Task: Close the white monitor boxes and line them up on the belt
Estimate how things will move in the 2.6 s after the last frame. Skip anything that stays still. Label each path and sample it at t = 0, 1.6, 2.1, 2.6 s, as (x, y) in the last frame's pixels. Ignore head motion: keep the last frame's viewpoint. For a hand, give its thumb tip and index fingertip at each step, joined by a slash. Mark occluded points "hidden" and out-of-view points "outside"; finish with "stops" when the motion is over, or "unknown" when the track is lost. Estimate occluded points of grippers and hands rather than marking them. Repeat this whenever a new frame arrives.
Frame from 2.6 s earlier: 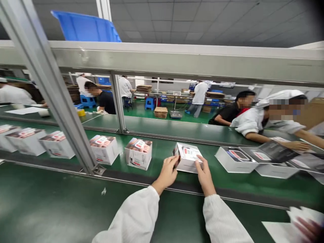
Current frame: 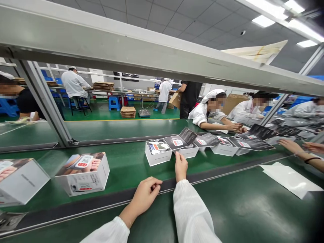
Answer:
white monitor box: (158, 152) (138, 166) (127, 169) outside
white monitor box: (187, 150) (187, 150) (165, 151) (166, 155)
left hand: (160, 184)/(163, 184) (139, 169)/(144, 157) (126, 172)/(133, 159) (146, 165)/(148, 150)
right hand: (177, 152)/(175, 153) (149, 162)/(146, 157) (179, 151)/(176, 159) (180, 152)/(179, 146)

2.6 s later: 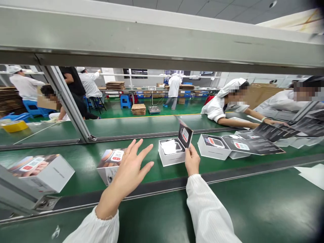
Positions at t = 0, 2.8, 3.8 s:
white monitor box: (172, 151) (101, 167) (101, 167)
white monitor box: (214, 146) (156, 152) (138, 154)
left hand: (150, 161)/(152, 146) (142, 173)/(148, 159) (134, 163)/(136, 146)
right hand: (187, 149)/(186, 142) (166, 151)/(181, 151) (151, 158)/(154, 151)

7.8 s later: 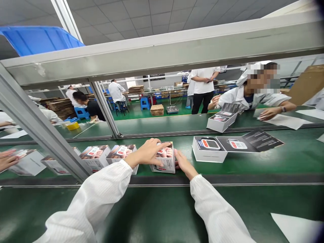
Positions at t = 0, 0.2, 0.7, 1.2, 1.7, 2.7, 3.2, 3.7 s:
white monitor box: (164, 157) (154, 160) (144, 157) stops
white monitor box: (209, 149) (209, 149) (198, 149) (191, 146) (189, 151) (159, 158) (72, 159) (72, 159)
left hand: (163, 166)/(170, 143) (157, 166)/(165, 145) (175, 166)/(180, 150) (173, 156)/(172, 139) (175, 163)/(179, 145) (159, 160)/(164, 143) (162, 208)/(169, 195) (155, 217)/(164, 207)
right hand: (174, 149)/(170, 149) (186, 152)/(182, 155) (213, 149)/(211, 152) (199, 152)/(197, 147) (195, 148)/(192, 145) (237, 213)/(231, 207) (303, 240)/(301, 238) outside

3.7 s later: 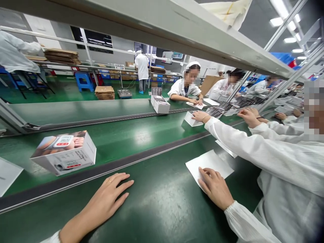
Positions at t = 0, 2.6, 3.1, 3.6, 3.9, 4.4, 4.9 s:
white monitor box: (192, 119) (192, 119) (177, 122) (167, 124) (149, 131) (139, 134) (132, 136)
right hand: (200, 179)/(199, 168) (156, 162)/(152, 163) unknown

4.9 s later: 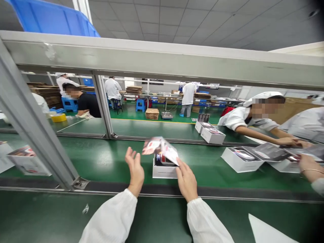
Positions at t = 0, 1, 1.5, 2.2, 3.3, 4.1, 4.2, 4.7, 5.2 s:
white monitor box: (166, 163) (174, 164) (147, 164) (121, 161) stops
white monitor box: (241, 159) (241, 159) (241, 159) (241, 159) (192, 154) (187, 167) (181, 166) (168, 165) (157, 162)
white monitor box: hidden (285, 161) (285, 161) (285, 161) (285, 161) (285, 161) (285, 161) (285, 161) (277, 164)
left hand: (137, 155)/(129, 147) (165, 174)/(173, 152) (145, 167)/(151, 148) (176, 210)/(185, 198) (181, 166)/(190, 156) (180, 175)/(190, 155) (178, 172)/(187, 154) (165, 170)/(175, 151) (168, 168)/(175, 152)

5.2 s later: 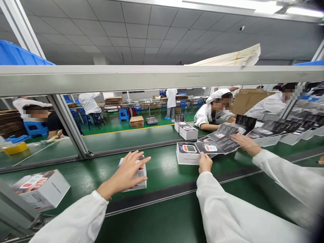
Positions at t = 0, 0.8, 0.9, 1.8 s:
white monitor box: (133, 173) (114, 176) stops
white monitor box: (196, 154) (167, 167) (168, 168) (113, 196)
left hand: (145, 176)/(150, 158) (162, 176)/(163, 157) (160, 178)/(160, 158) (154, 176)/(157, 155)

